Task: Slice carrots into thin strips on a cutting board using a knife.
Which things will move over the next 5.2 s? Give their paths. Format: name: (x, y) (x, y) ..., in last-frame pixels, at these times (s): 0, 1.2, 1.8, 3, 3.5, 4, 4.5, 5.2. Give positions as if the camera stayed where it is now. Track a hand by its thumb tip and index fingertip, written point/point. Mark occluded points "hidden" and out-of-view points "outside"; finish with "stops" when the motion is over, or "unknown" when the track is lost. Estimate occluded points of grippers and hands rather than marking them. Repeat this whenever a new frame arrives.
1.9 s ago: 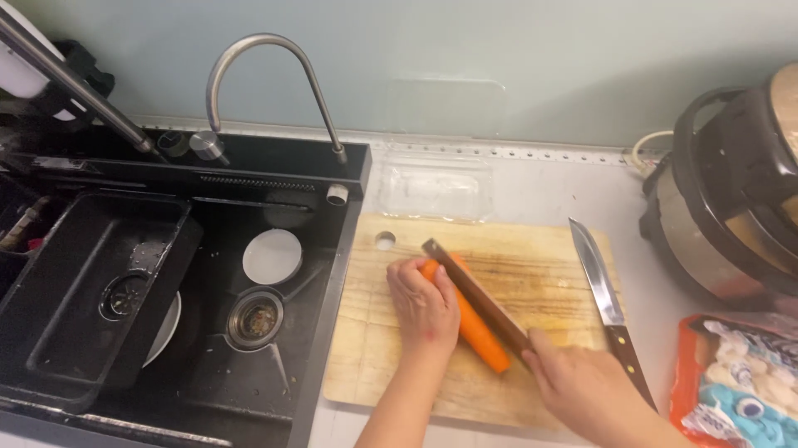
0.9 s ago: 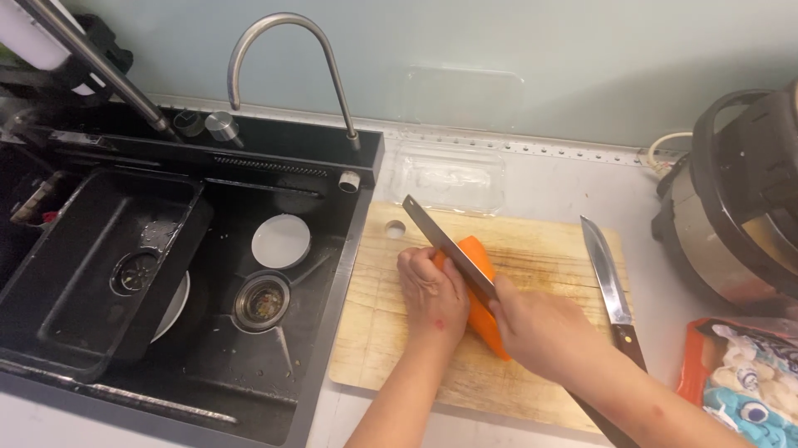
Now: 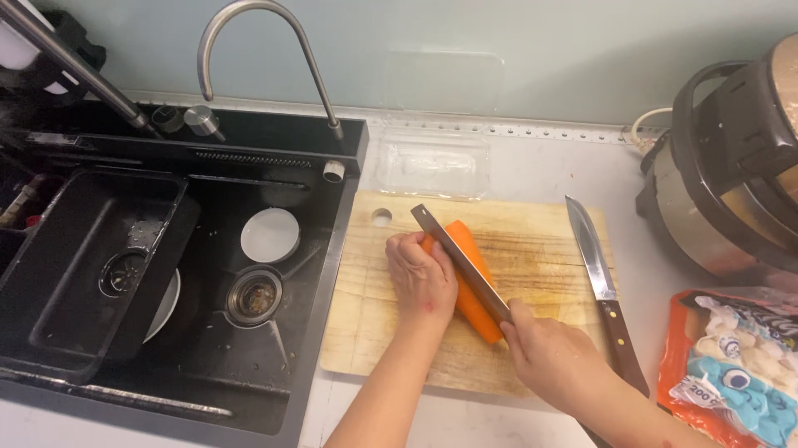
square-tipped kitchen knife: (480, 284) (496, 276) (476, 279) (476, 286) (474, 275) (510, 275) (514, 254) (471, 274)
peeled carrot: (466, 296) (467, 298) (469, 300) (467, 300) (467, 299) (471, 299) (444, 279) (450, 287)
stack of broad carrot slices: (473, 259) (473, 259) (473, 259) (473, 259) (473, 259) (497, 238) (501, 271) (505, 255)
left hand: (438, 245)/(422, 236) (432, 247)/(420, 238) (435, 249)/(422, 242) (437, 249)/(423, 237) (438, 247)/(422, 237) (461, 256)/(426, 239) (427, 232)/(398, 227) (422, 235)/(415, 233)
right hand: (506, 328)/(520, 327) (522, 311)/(531, 305) (506, 321)/(523, 319) (501, 329)/(517, 327) (493, 298)/(508, 311) (527, 297)/(541, 310) (531, 284)/(543, 306) (494, 313)/(501, 293)

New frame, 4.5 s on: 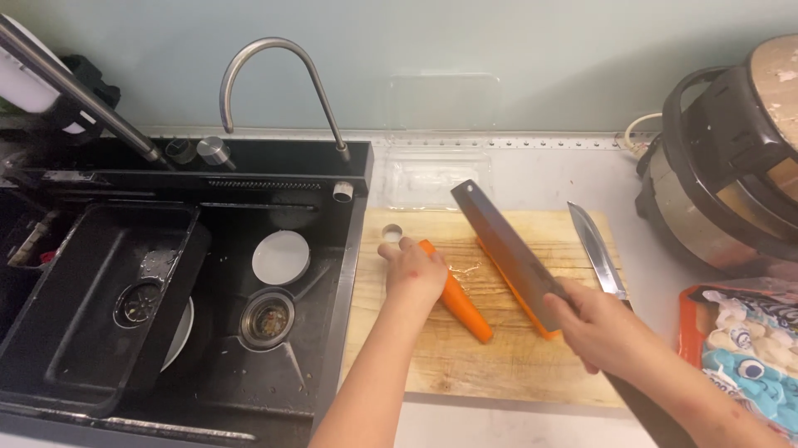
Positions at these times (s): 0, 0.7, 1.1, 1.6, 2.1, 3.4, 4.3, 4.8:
square-tipped kitchen knife: (524, 269) (483, 290) (474, 287) (463, 280) (493, 286) (468, 291) (478, 297) (449, 274)
stack of broad carrot slices: (514, 286) (513, 268) stops
left hand: (437, 251)/(408, 247) (432, 255)/(425, 253) (436, 253)/(428, 254) (436, 255)/(426, 255) (434, 256)/(424, 254) (433, 256)/(424, 258) stops
right hand: (542, 297)/(556, 319) (509, 328)/(514, 308) (499, 325)/(506, 314) (485, 309)/(498, 310) (517, 314)/(528, 320) (486, 316)/(503, 329) (500, 331)/(516, 331) (462, 299)/(478, 302)

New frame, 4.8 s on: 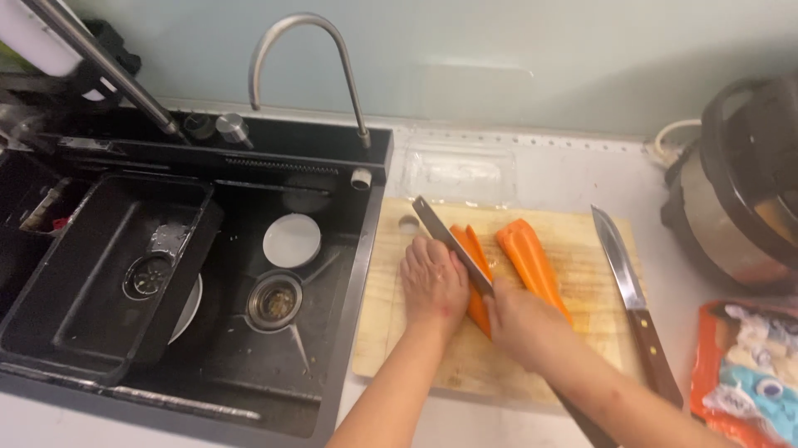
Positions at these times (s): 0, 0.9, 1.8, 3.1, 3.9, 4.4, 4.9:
square-tipped kitchen knife: (475, 274) (517, 296) (504, 293) (498, 295) (519, 291) (502, 293) (495, 294)
left hand: (456, 257)/(445, 257) (444, 240)/(433, 247) (464, 209)/(460, 188) (449, 217)/(451, 188) (474, 288)/(437, 243) (470, 194)/(442, 177) (449, 210)/(448, 179)
right hand: (488, 300)/(503, 305) (536, 328)/(556, 343) (527, 334)/(542, 333) (518, 324)/(531, 331) (545, 326)/(560, 333) (522, 325)/(541, 334) (517, 330)/(533, 334)

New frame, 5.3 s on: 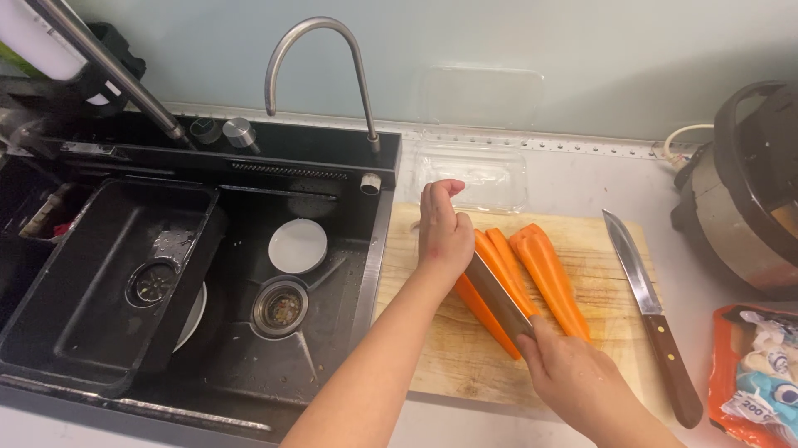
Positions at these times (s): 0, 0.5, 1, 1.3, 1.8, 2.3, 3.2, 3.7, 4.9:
square-tipped kitchen knife: (501, 305) (498, 303) (494, 308) (487, 309) (500, 300) (528, 284) (508, 294) (508, 296) (496, 291)
left hand: (456, 216)/(459, 189) (453, 218)/(458, 193) (440, 231)/(442, 204) (430, 237)/(436, 204) (485, 294)/(449, 258) (490, 301)/(461, 251) (459, 212)/(458, 179) (456, 210)/(461, 180) (439, 211)/(445, 195)
right hand: (524, 340)/(542, 345) (522, 341)/(541, 348) (516, 342)/(531, 348) (521, 359)/(527, 354) (522, 335)/(538, 344) (554, 317)/(568, 335) (533, 333)/(551, 335) (532, 333)/(549, 336) (519, 327)/(538, 333)

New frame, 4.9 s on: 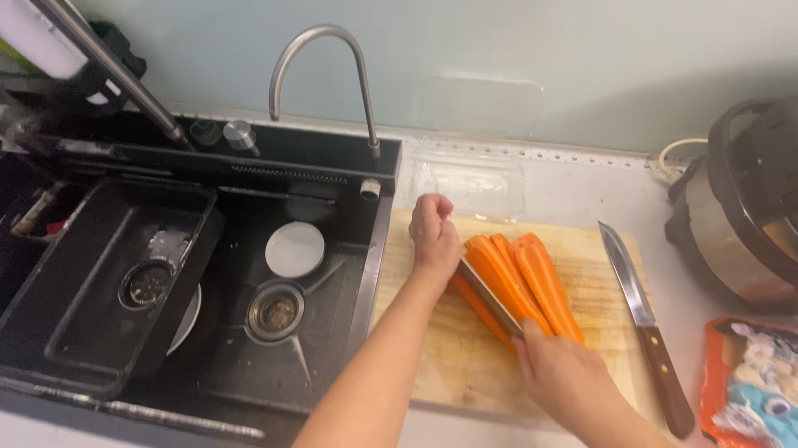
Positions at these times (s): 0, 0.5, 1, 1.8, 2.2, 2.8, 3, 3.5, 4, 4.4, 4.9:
square-tipped kitchen knife: (495, 306) (503, 304) (508, 306) (519, 314) (510, 290) (520, 298) (522, 293) (527, 293) (534, 295) (536, 293) (542, 288)
peeled carrot: (481, 310) (481, 310) (493, 317) (494, 317) (497, 314) (503, 326) (499, 326) (487, 324) (488, 325) (483, 329) (494, 331)
left hand: (440, 224)/(446, 208) (452, 228)/(453, 213) (494, 302)/(466, 270) (499, 308)/(464, 278) (494, 310)/(475, 262) (491, 318)/(482, 281) (475, 312)/(481, 289) (464, 280)/(454, 262) (479, 304)/(469, 272) (455, 309)/(479, 299) (465, 304)/(482, 293)
right hand: (518, 344)/(536, 349) (527, 343)/(541, 345) (535, 350)/(551, 362) (545, 357)/(560, 364) (533, 324)/(549, 333) (539, 326)/(548, 337) (543, 326)/(558, 346) (547, 324)/(562, 345) (554, 327)/(565, 341) (556, 323)/(570, 342) (561, 319)/(576, 337)

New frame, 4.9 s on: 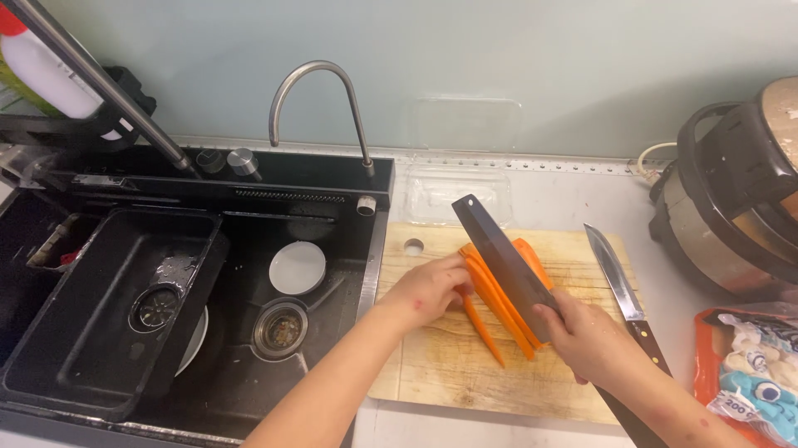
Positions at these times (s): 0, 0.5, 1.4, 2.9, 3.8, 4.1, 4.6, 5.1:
square-tipped kitchen knife: (519, 280) (502, 283) (483, 296) (477, 295) (488, 293) (494, 307) (504, 313) (504, 279)
peeled carrot: (479, 324) (478, 311) (470, 298) (470, 298) (479, 307) (483, 312) (492, 321) (477, 300)
left hand: (451, 301)/(466, 290) (451, 285)/(451, 268) (448, 229)/(437, 217) (433, 228)/(430, 226) (475, 293)/(450, 278) (475, 301)/(450, 280) (481, 300)/(443, 274) (463, 294)/(464, 291)
right hand: (537, 307)/(553, 324) (522, 317)/(538, 333) (509, 330)/(522, 330) (497, 328)/(511, 327) (511, 324)/(529, 336) (523, 345)/(540, 344) (536, 349)/(553, 352) (524, 314)/(525, 322)

